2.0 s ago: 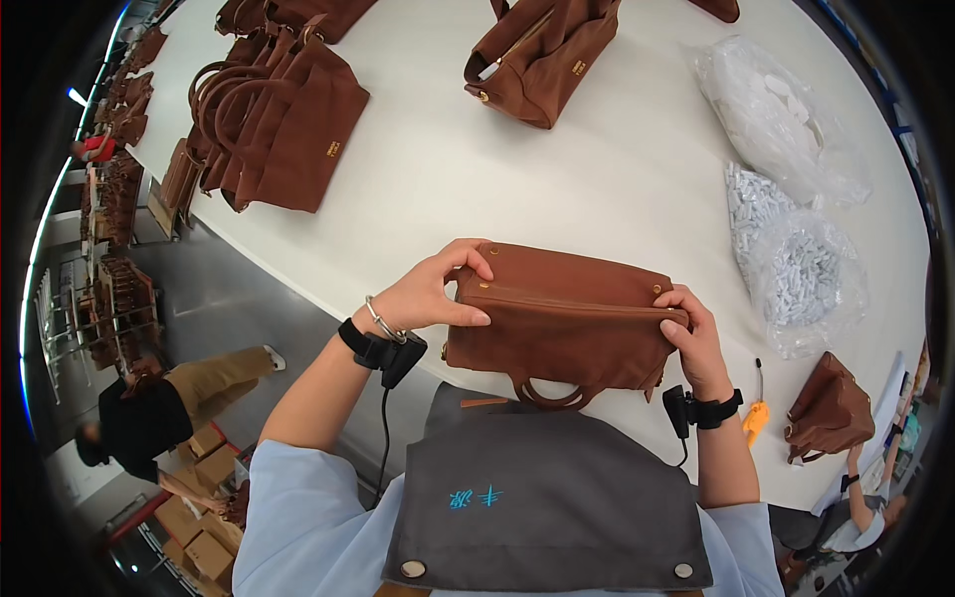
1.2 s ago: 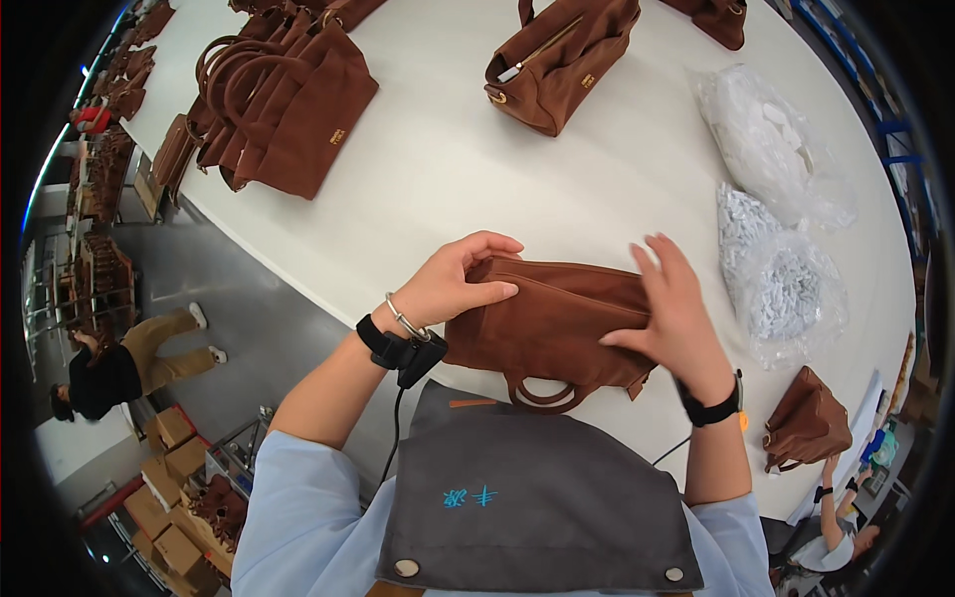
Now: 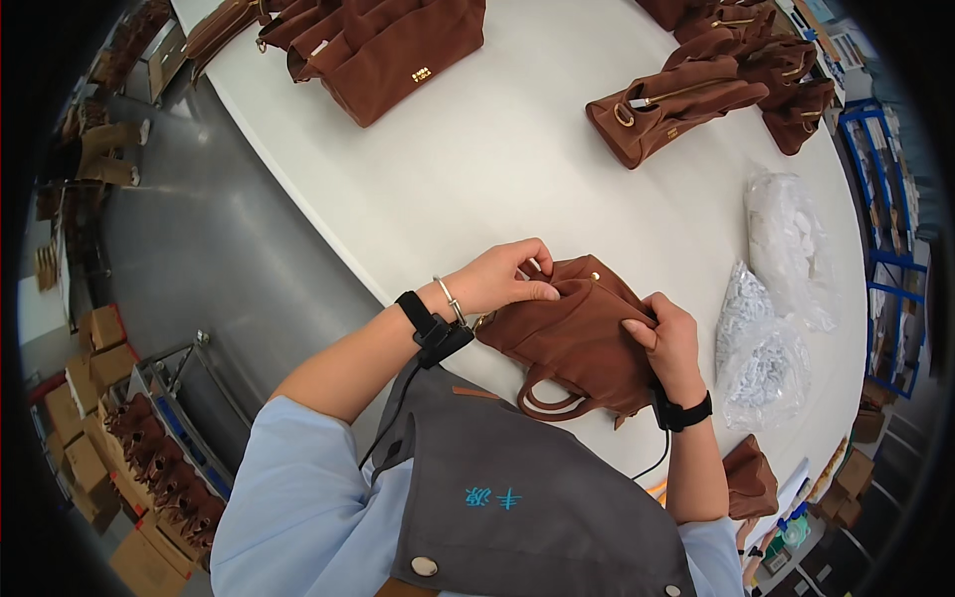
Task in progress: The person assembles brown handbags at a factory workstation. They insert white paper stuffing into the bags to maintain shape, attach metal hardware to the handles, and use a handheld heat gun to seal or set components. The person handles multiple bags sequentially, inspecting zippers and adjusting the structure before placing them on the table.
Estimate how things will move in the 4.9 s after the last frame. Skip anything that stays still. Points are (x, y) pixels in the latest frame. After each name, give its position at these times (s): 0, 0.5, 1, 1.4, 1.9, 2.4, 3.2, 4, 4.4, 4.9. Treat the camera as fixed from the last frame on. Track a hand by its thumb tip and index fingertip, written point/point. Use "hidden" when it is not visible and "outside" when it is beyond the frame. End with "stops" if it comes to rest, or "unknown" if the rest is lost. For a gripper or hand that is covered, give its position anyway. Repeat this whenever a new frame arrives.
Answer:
brown handbag: (575, 336) (580, 332) (580, 326) (578, 321) (576, 318) (583, 314) (595, 315) (587, 326) stops
left hand: (556, 293)/(545, 278) (561, 300)/(542, 284) (548, 284)/(534, 265) (547, 287)/(521, 264) (544, 261)/(511, 247) (546, 252)/(515, 248) (565, 258)/(565, 248) (549, 285)/(563, 262) (548, 286)/(551, 270) (541, 269)/(544, 263)
right hand: (621, 323)/(645, 315) (622, 315)/(644, 312) (625, 315)/(648, 311) (625, 307)/(647, 304) (623, 304)/(648, 306) (633, 298)/(656, 306) (631, 298)/(652, 305) (619, 304)/(638, 307) stops

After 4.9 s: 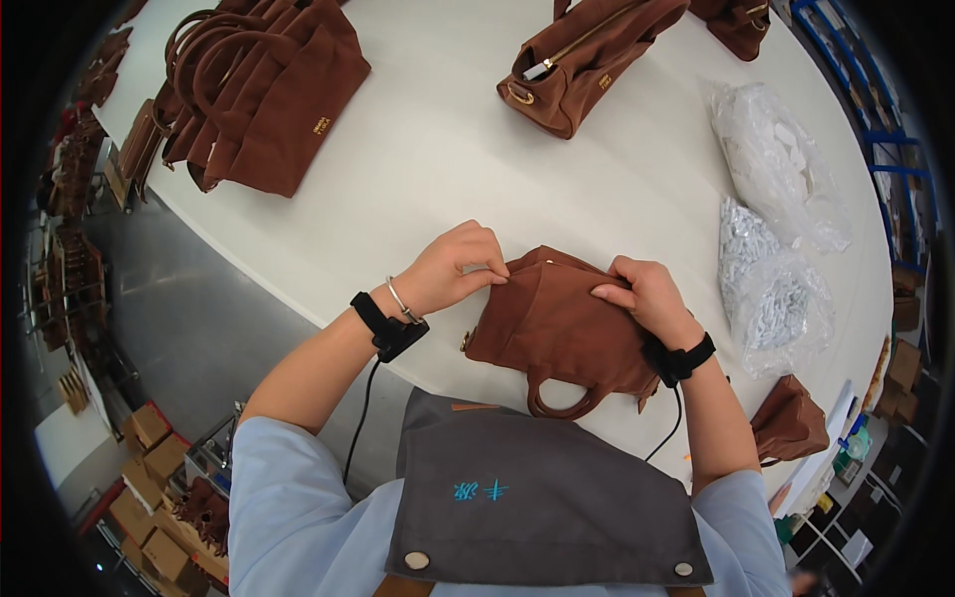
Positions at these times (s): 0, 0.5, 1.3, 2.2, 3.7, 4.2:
brown handbag: (561, 325) (561, 323) (563, 324) (569, 325) (572, 330) (590, 346)
left hand: (498, 283)/(499, 277) (511, 282)/(505, 276) (528, 278)/(521, 268) (530, 274)/(512, 276) (496, 281)/(497, 252) (559, 315)/(564, 283)
right hand: (592, 293)/(615, 287) (596, 289)/(618, 286) (598, 286)/(618, 283) (617, 278)/(632, 280) (616, 310)/(632, 300) (640, 352)/(633, 300)

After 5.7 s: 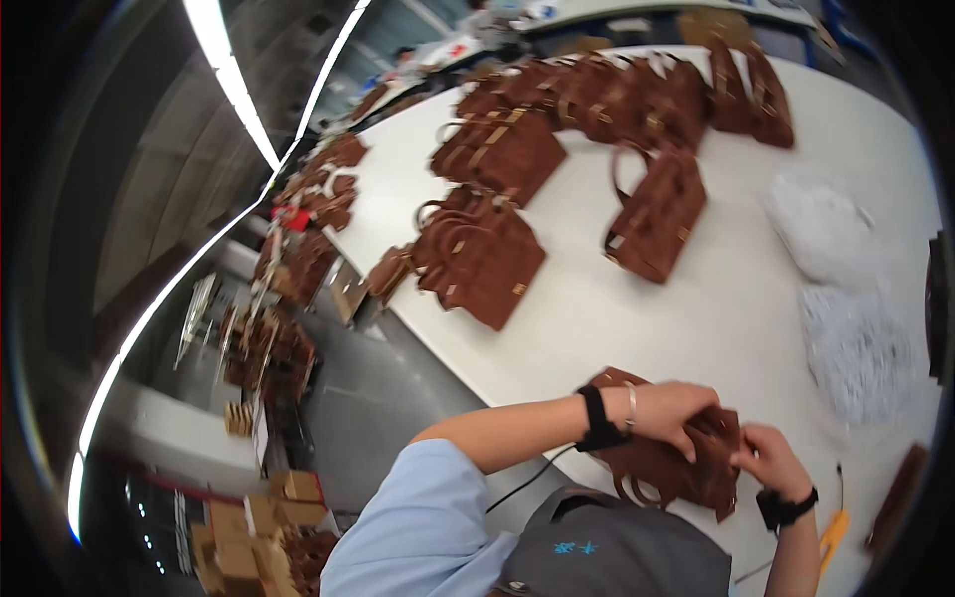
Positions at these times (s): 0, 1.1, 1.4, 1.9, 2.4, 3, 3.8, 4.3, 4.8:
brown handbag: (668, 452) (690, 448) (691, 447) (695, 446) (696, 447) (701, 445) (699, 443) (694, 437) (691, 430)
left hand: (683, 458)/(711, 414) (694, 453)/(715, 411) (691, 447)/(710, 406) (687, 444)/(706, 403) (686, 445)/(703, 407) (698, 434)/(707, 417) (696, 428)/(695, 415) (699, 413)/(692, 403) (716, 396)/(718, 374)
right hand: (726, 458)/(740, 452) (755, 452)/(767, 454) (741, 463)/(762, 452) (755, 442)/(774, 444) (745, 441)/(761, 450) (746, 437)/(758, 446) (742, 430)/(746, 428) (748, 412)/(750, 386) (731, 401)/(743, 377)

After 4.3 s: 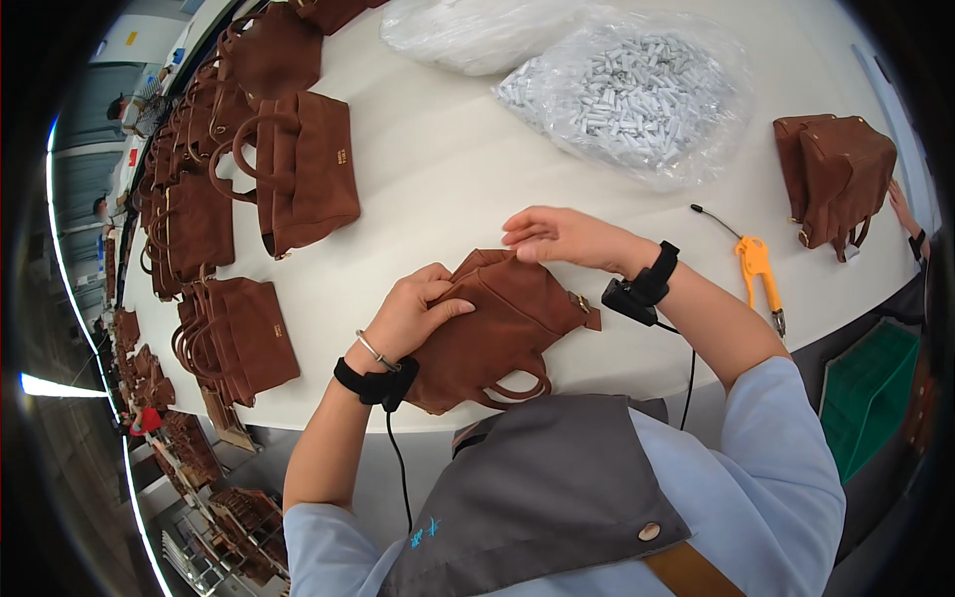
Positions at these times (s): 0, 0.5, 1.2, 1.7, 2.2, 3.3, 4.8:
brown handbag: (489, 330) (489, 318) (474, 308) (478, 297) (452, 314) (459, 270) (470, 287)
left hand: (470, 309)/(457, 303) (480, 271)/(466, 248) (429, 292)/(420, 274) (425, 285)/(418, 278) (413, 322)/(409, 315) (416, 268)/(403, 241) (422, 282)/(404, 263)
right hand: (520, 261)/(507, 230) (496, 264)/(500, 222) (478, 226)/(500, 189) (617, 263)/(619, 253) (594, 326)/(591, 316) (750, 313)/(762, 301) outside

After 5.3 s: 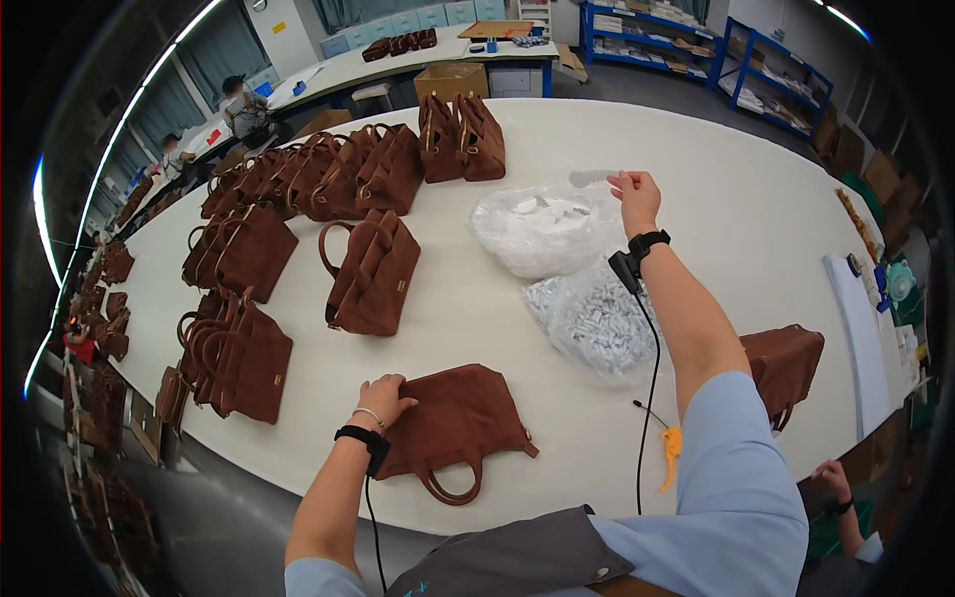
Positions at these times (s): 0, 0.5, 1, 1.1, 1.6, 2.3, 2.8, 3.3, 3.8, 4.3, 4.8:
white plastic handle strip: (594, 178) (585, 340) (535, 492) (522, 490) (460, 462) (466, 488) stops
left hand: (415, 403)/(401, 381) (449, 502)/(450, 490) (463, 492)/(462, 482) (461, 488)/(461, 479) (455, 488)/(458, 471) (461, 494)/(458, 473) (462, 477)/(458, 477) (459, 480)/(458, 476) (458, 487)/(455, 481) (455, 486)/(450, 477) (463, 487)/(463, 483)
right hand: (621, 170)/(619, 172) (619, 356)/(615, 346) (541, 506)/(536, 496) (530, 504)/(525, 500) (464, 482)/(459, 458) (475, 498)/(468, 491) (463, 492)/(468, 485) (467, 480)/(473, 478) (466, 482)/(465, 484) (461, 485)/(464, 483) (469, 485)/(471, 480)

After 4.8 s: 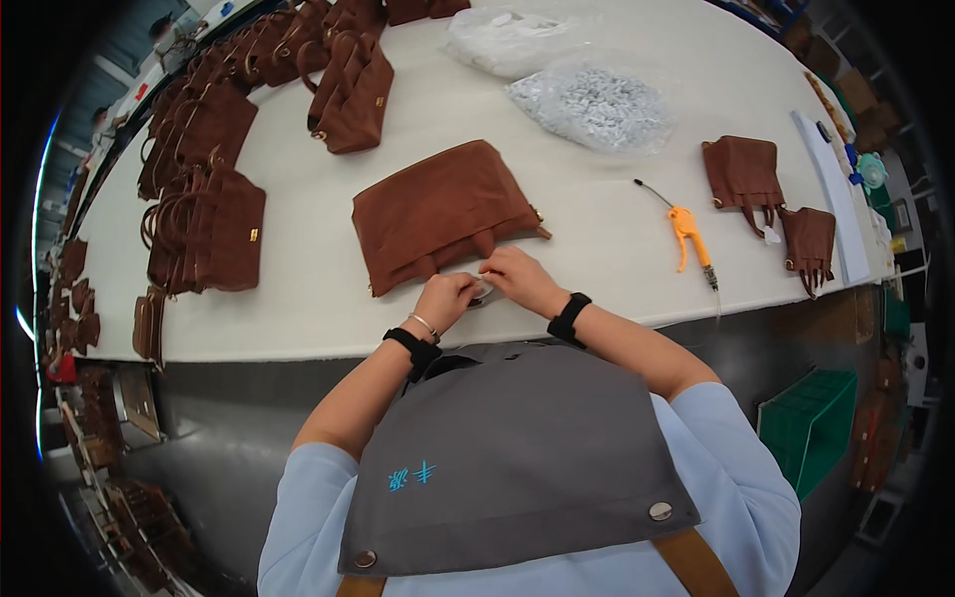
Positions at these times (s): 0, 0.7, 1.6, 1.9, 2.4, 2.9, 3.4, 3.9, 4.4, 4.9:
brown handbag: (443, 213) (443, 213) (443, 212) (444, 213) (445, 212) (442, 207) (425, 210) (430, 217) (453, 241) (704, 219)
white plastic handle strip: (480, 288) (484, 289) (483, 295) (483, 298) (468, 301) (451, 302) (432, 301) (465, 299) (484, 329) (709, 312)
left hand: (478, 286)/(477, 284) (476, 284)/(476, 281) (486, 299)/(480, 293) (495, 305)/(479, 294) (456, 265)/(453, 227) (431, 261)/(428, 226) (371, 239)/(344, 230) (353, 241)/(370, 255) (376, 266)/(395, 277) (589, 232)/(580, 231)
right hand: (486, 279)/(486, 275) (489, 286)/(488, 277) (485, 267)/(507, 271) (494, 262)/(513, 279) (488, 231)/(490, 251) (460, 231)/(466, 243) (452, 228)/(461, 249) (463, 230)/(470, 246) (493, 248)/(492, 247) (745, 249)/(736, 242)

